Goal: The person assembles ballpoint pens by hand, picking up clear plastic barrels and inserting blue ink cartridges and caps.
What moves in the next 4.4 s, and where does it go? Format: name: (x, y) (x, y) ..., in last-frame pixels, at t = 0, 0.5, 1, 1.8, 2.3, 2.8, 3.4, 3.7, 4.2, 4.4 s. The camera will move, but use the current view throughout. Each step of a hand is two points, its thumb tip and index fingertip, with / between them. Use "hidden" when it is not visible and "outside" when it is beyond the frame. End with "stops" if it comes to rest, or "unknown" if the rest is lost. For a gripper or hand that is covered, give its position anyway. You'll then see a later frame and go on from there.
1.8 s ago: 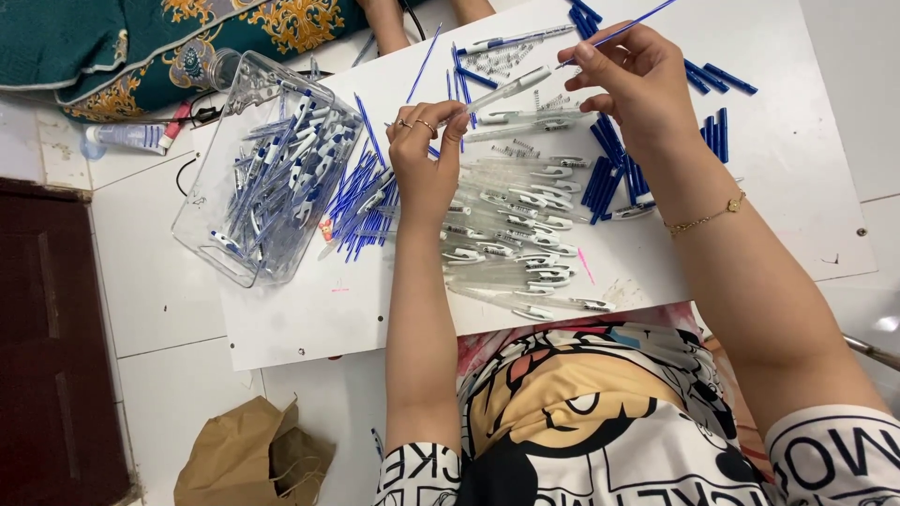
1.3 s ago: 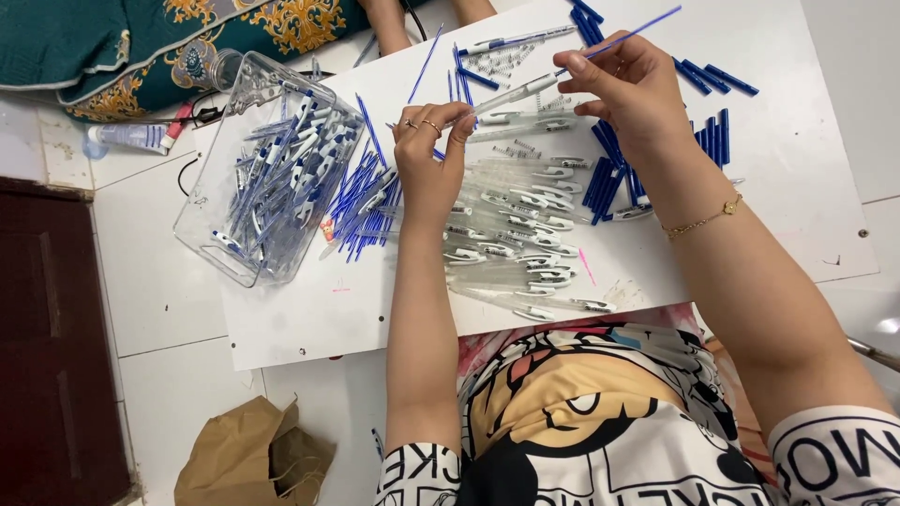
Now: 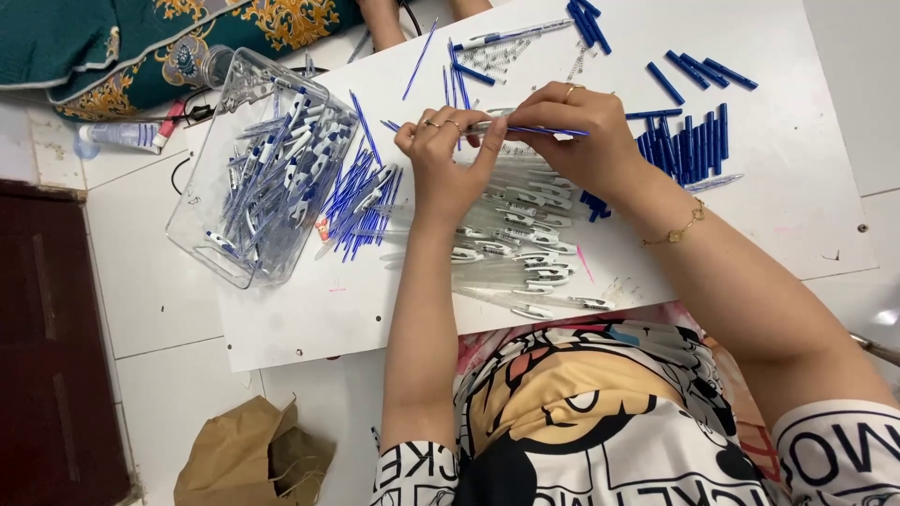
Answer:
clear pen barrel: (450, 128) (423, 133) (421, 133) (420, 132) (420, 132) (418, 133) (421, 133) (420, 133) (436, 131) (432, 124)
blue ink refill: (532, 129) (502, 111) (507, 113) (511, 108) (510, 111) (504, 110) (510, 113) (509, 113) (511, 116) (503, 110)
dark blue pen cap tube: (652, 114) (652, 114) (617, 94) (588, 89) (586, 92) (590, 85) (584, 87) (585, 87) (568, 101) (570, 94)
left hand: (505, 125)/(492, 124) (471, 115)/(459, 133) (479, 116)/(460, 125) (480, 113)/(462, 125) (480, 113)/(461, 125) (478, 111)/(459, 124) (481, 114)/(462, 125) (479, 114)/(460, 127) (491, 118)/(474, 117) (468, 119)/(468, 85)
right hand: (505, 132)/(507, 121) (646, 132)/(644, 106) (627, 91)/(622, 88) (625, 93)/(590, 86) (614, 91)/(587, 84) (623, 88)/(592, 82) (615, 87)/(582, 82) (618, 86)/(583, 84) (579, 101)/(566, 98) (582, 94)/(568, 92)

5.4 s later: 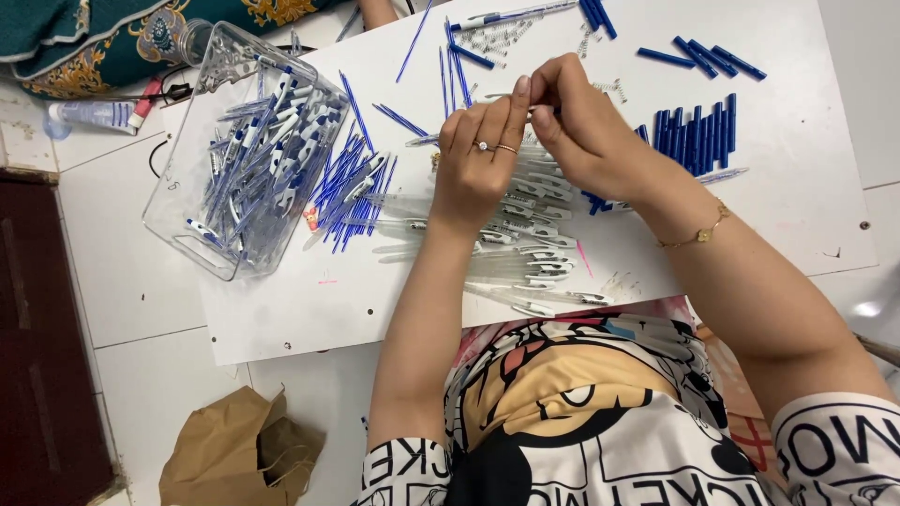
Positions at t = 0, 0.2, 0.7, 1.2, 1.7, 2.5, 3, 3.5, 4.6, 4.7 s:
clear pen barrel: (471, 129) (475, 128) (501, 129) (413, 108) (251, 127) hidden hidden hidden hidden hidden
dark blue pen cap tube: (557, 102) (554, 108) (437, 110) (323, 113) (213, 115) hidden hidden hidden hidden hidden
left hand: (514, 104)/(523, 85) (508, 113)/(519, 92) (532, 122)/(543, 106) (431, 93)/(412, 83) (259, 119)/(270, 96) (205, 204)/(217, 189) (425, 82)/(407, 48) (434, 120)/(422, 113) (402, 115)/(394, 117) (396, 118)/(390, 118)
right hand: (536, 116)/(534, 105) (548, 137)/(540, 56) (622, 85)/(577, 11) (588, 31)/(559, 61) (569, 46)/(551, 80) (554, 60)/(544, 87) (567, 57)/(566, 65) (562, 84)/(539, 74) (540, 91)/(545, 90) (539, 91)/(542, 91)

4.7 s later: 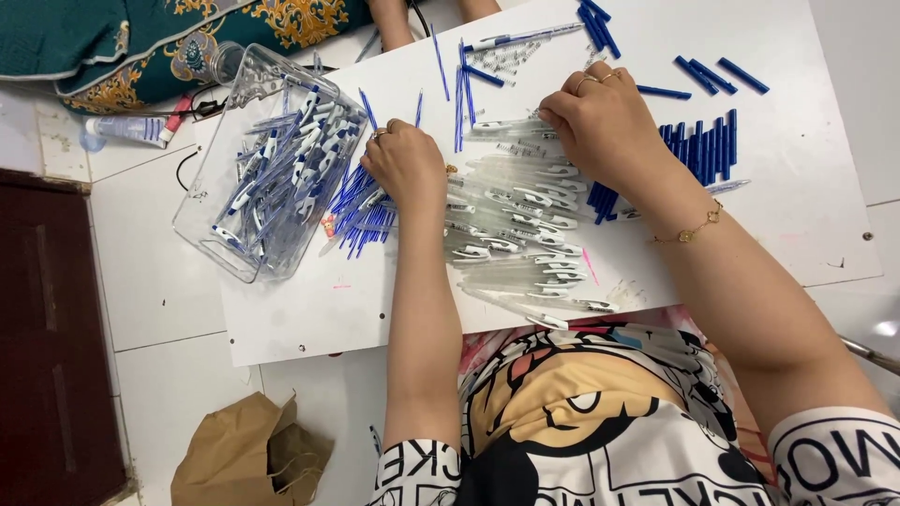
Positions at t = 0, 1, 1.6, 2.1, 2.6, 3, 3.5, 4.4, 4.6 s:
blue ink refill: (413, 148) (476, 118) (472, 119) (481, 123) (486, 125) (485, 131) (382, 101) (506, 145) (506, 149)
small metal spring: hidden (533, 102) (554, 107) (531, 105) (524, 112) (514, 124) (378, 77) (526, 120) hidden
clear pen barrel: hidden hidden hidden hidden hidden hidden hidden (610, 48) (592, 64)
left hand: (408, 134)/(402, 135) (465, 119)/(474, 119) (463, 119)/(470, 119) (472, 122)/(478, 122) (473, 124)/(482, 125) (493, 130)/(497, 128) (383, 107)/(398, 106) (509, 152)/(510, 154) (510, 155)/(512, 155)
right hand: (543, 110)/(546, 110) (546, 103)/(536, 99) (585, 92)/(564, 112) (549, 94)/(539, 99) (543, 101)/(536, 107) (526, 119)/(526, 85) (486, 251)/(506, 218) (609, 38)/(588, 60) (588, 53)/(575, 73)

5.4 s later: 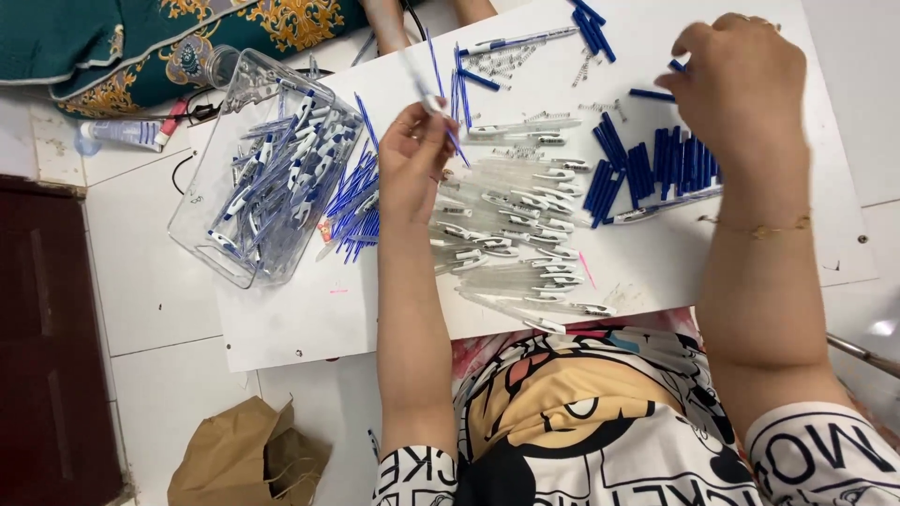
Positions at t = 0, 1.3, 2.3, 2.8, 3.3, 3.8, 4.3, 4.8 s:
blue ink refill: (446, 129) (453, 107) (459, 111) (463, 117) (450, 142) (452, 148) (450, 149) (433, 129)
clear pen barrel: (419, 84) (398, 111) (401, 113) (418, 120) (443, 144) (454, 148) (456, 147) (436, 129)
dark blue pen cap tube: (685, 65) (563, 83) (542, 107) (538, 111) (531, 123) (518, 136) (521, 135) (500, 120)
left hand: (444, 119)/(443, 104) (457, 109)/(447, 100) (469, 112)/(463, 103) (488, 118)/(485, 110) (511, 139)/(506, 119) (522, 145)/(518, 126) (528, 145)/(523, 127) (507, 129)/(501, 115)
right hand: (664, 72)/(683, 52) (547, 90)/(549, 87) (524, 111)/(517, 105) (522, 117)/(521, 109) (520, 126)/(520, 127) (535, 136)/(500, 87) (666, 74)/(616, 4) (518, 122)/(512, 112)

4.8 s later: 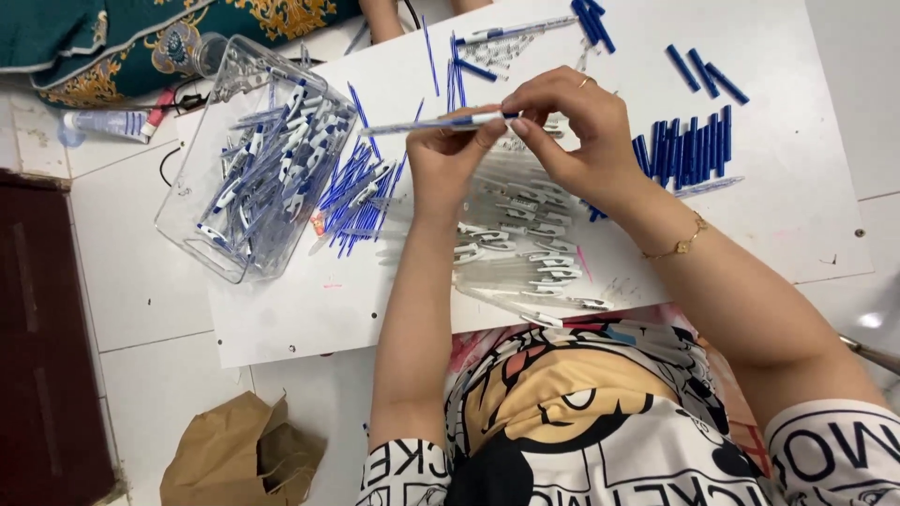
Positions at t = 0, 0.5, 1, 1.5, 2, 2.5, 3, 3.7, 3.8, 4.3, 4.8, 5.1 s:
clear pen barrel: (432, 124) (441, 124) (284, 140) hidden hidden hidden hidden hidden hidden hidden hidden hidden
blue ink refill: (408, 143) (408, 143) (408, 143) (408, 143) (410, 142) (415, 118) (456, 125) (465, 132) (464, 133) (469, 135) (403, 106) (412, 105)
small metal spring: hidden hidden hidden hidden hidden hidden (518, 120) (518, 113) (517, 115) (498, 123) (411, 76) (419, 76)
left hand: (504, 124)/(498, 110) (510, 123)/(509, 119) (312, 114)/(316, 105) (391, 109)/(392, 103) (406, 141)/(398, 137) (408, 128)/(417, 123) (450, 123)/(456, 123) (458, 126)/(464, 129) (458, 127)/(465, 129) (471, 128)/(476, 124) (403, 104)/(414, 108) (407, 105)/(418, 111)
right hand: (515, 117)/(509, 107) (526, 116)/(520, 115) (550, 73)/(543, 75) (536, 101)/(533, 104) (533, 138)/(526, 127) (523, 141)/(518, 140) (527, 123)/(526, 123) (533, 103)/(528, 109) (531, 104)/(527, 110) (512, 117)/(512, 116) (520, 139)/(522, 121) (528, 138)/(536, 123)

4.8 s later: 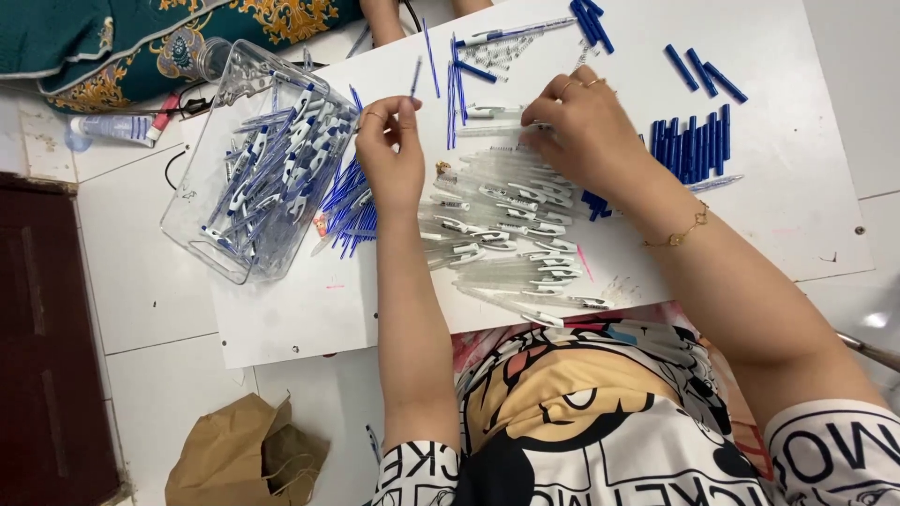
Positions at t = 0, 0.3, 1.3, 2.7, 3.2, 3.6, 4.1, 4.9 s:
blue ink refill: (409, 101) (418, 101) (471, 125) (429, 116) (433, 110) (442, 110) (447, 111) (435, 102)
small metal spring: (416, 73) (424, 73) (494, 104) hidden hidden hidden hidden hidden
clear pen barrel: (509, 131) (513, 130) (607, 39) (396, 92) (390, 96) (400, 92) (406, 93) (413, 92)
dark blue pen cap tube: (681, 67) (681, 67) (681, 67) (684, 57) (521, 136) (515, 133) (517, 131) (508, 128)
left hand: (408, 101)/(419, 105) (412, 103)/(423, 108) (472, 121)/(476, 126) (434, 112)/(428, 108) (443, 104)/(433, 105) (455, 107)/(446, 105) (460, 107)/(450, 106) (472, 108)/(462, 104)
right hand: (525, 136)/(527, 118) (533, 135)/(541, 120) (586, 45)/(582, 49) (656, 76)/(678, 40) (515, 134)/(506, 127) (508, 135)/(510, 128) (507, 134)/(513, 126) (503, 135)/(505, 123)

